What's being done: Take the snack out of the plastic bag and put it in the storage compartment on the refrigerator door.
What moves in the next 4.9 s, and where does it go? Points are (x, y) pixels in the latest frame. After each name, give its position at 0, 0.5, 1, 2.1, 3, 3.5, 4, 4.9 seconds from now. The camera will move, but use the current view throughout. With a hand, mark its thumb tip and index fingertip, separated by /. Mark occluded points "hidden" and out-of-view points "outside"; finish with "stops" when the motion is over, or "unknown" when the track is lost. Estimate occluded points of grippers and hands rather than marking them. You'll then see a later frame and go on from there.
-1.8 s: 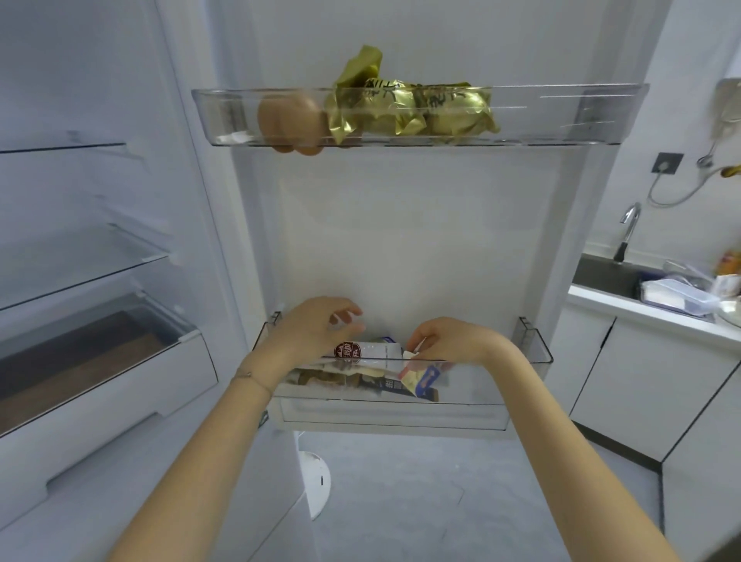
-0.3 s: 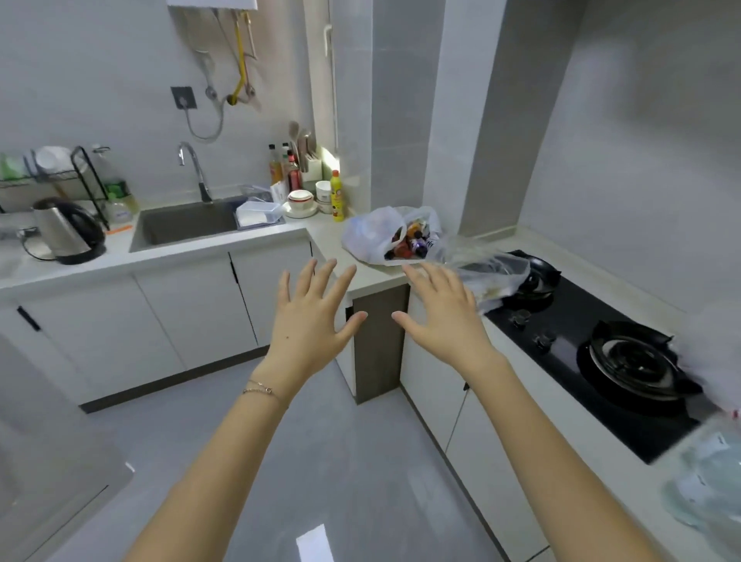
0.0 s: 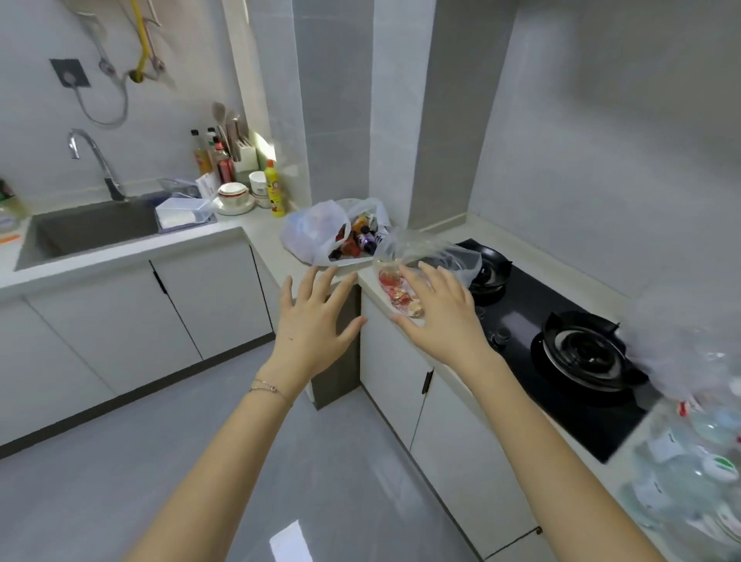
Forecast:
small jelly cup with orange lid: hidden hidden hidden (402, 265) (392, 238) (384, 240) (392, 232) (410, 221)
gold foil snack packet: hidden hidden hidden (393, 251) (393, 251) (390, 261) (411, 243) (436, 210)
clear plastic bag with red print: (426, 273) (426, 273) (426, 273) (433, 276) (430, 273) (430, 280) (428, 270) (427, 247)
left hand: (364, 314)/(351, 273) (395, 246)/(390, 226) (404, 228)/(398, 220) (392, 262)/(393, 253) (392, 235)/(390, 237) (383, 237)/(380, 237) (392, 228)/(389, 230) (410, 219)/(408, 220)
right hand: (395, 309)/(403, 261) (427, 260)/(440, 230) (439, 240)/(449, 222) (396, 269)/(408, 262) (401, 259)/(406, 258) (382, 272)/(399, 271) (403, 258)/(417, 260) (430, 228)/(441, 225)

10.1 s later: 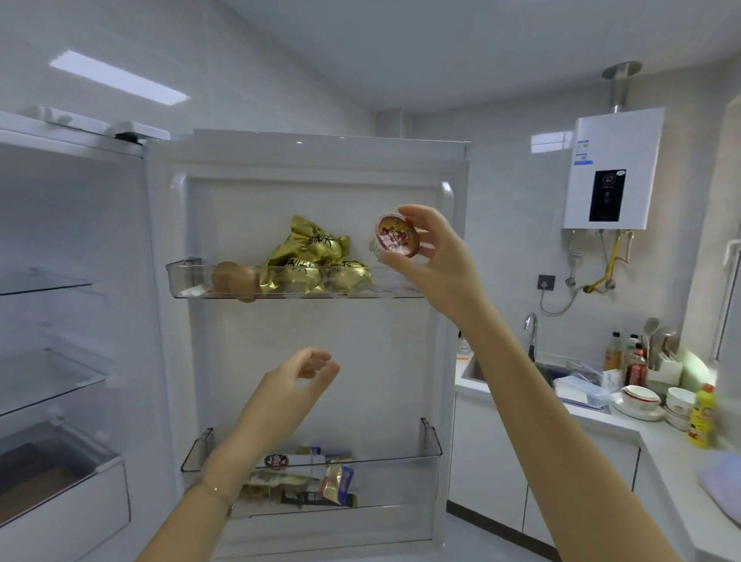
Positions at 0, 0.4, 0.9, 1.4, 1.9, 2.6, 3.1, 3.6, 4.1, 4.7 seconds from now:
small jelly cup with orange lid: (396, 236) (401, 259) (408, 274) (395, 278) (395, 278) hidden hidden hidden hidden hidden
left hand: (341, 359)/(336, 359) (346, 391)/(332, 358) (342, 389)/(328, 348) (342, 382)/(328, 342) (400, 403)/(388, 358) outside/(734, 429) outside outside outside outside
right hand: (379, 254)/(397, 215) (395, 254)/(404, 257) (394, 260)/(403, 236) (381, 260)/(396, 236) (404, 305)/(428, 252) outside outside outside outside outside

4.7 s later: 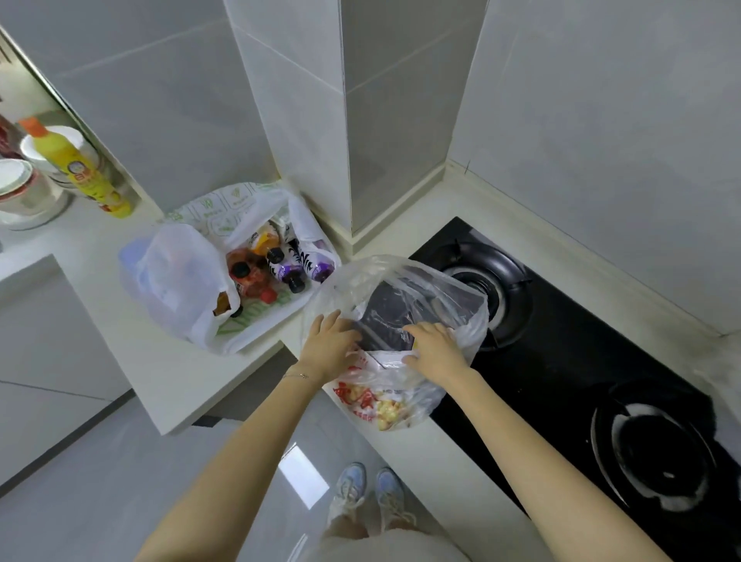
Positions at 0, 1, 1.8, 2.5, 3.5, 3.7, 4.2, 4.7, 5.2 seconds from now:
long white snack packet: (388, 359) (402, 328) (436, 326) (396, 450) hidden hidden hidden hidden hidden
white and gold chestnut pouch: hidden (357, 317) (377, 297) (335, 506) hidden hidden hidden hidden hidden
left hand: (360, 352)/(362, 335) (344, 298)/(341, 304) (375, 287)/(366, 281) (342, 490)/(328, 469) unknown
right hand: (404, 354)/(405, 324) (419, 334)/(423, 334) (445, 308)/(451, 300) (393, 457)/(380, 428) unknown

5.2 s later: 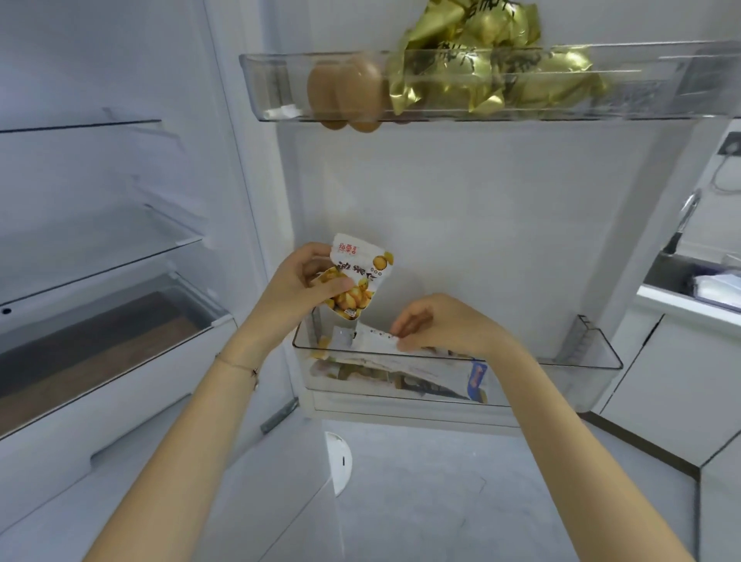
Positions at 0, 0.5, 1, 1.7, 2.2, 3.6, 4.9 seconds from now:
white and gold chestnut pouch: (354, 276) (366, 292) (368, 309) (352, 328) hidden hidden hidden
left hand: (350, 279)/(346, 255) (371, 300)/(372, 276) (375, 305)/(380, 293) (470, 332)/(463, 281) outside outside outside
right hand: (399, 346)/(393, 336) (411, 312)/(412, 286) (447, 318)/(450, 293) (535, 350)/(565, 295) outside outside outside

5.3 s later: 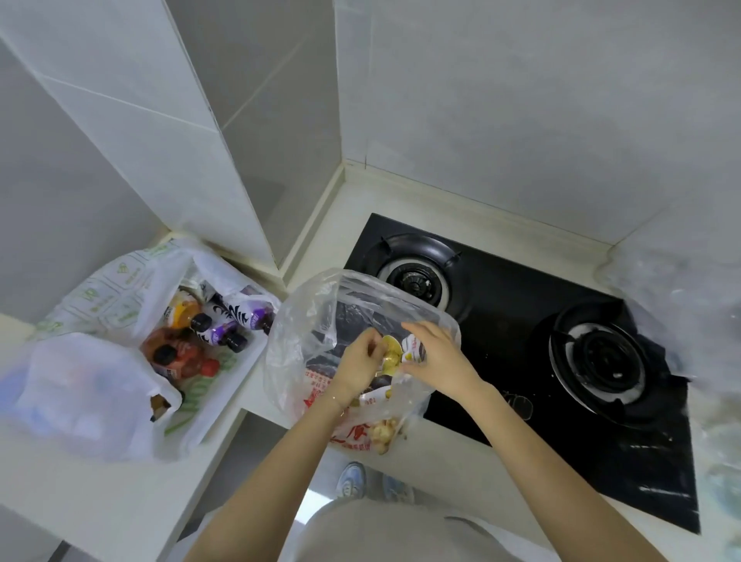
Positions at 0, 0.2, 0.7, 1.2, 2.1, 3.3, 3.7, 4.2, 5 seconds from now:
white and gold chestnut pouch: (382, 429) (382, 429) (383, 401) (376, 381) (331, 310) outside hidden hidden hidden
white and gold chestnut pouch: (398, 352) (386, 350) (399, 362) (404, 340) (394, 311) outside hidden hidden hidden
left hand: (383, 346)/(380, 356) (375, 336)/(373, 343) (365, 388)/(375, 382) (368, 359)/(365, 366) (325, 296)/(337, 288) outside unknown
right hand: (401, 364)/(403, 322) (375, 365)/(381, 340) (397, 373)/(411, 370) (399, 348)/(408, 345) (392, 304)/(393, 294) outside unknown

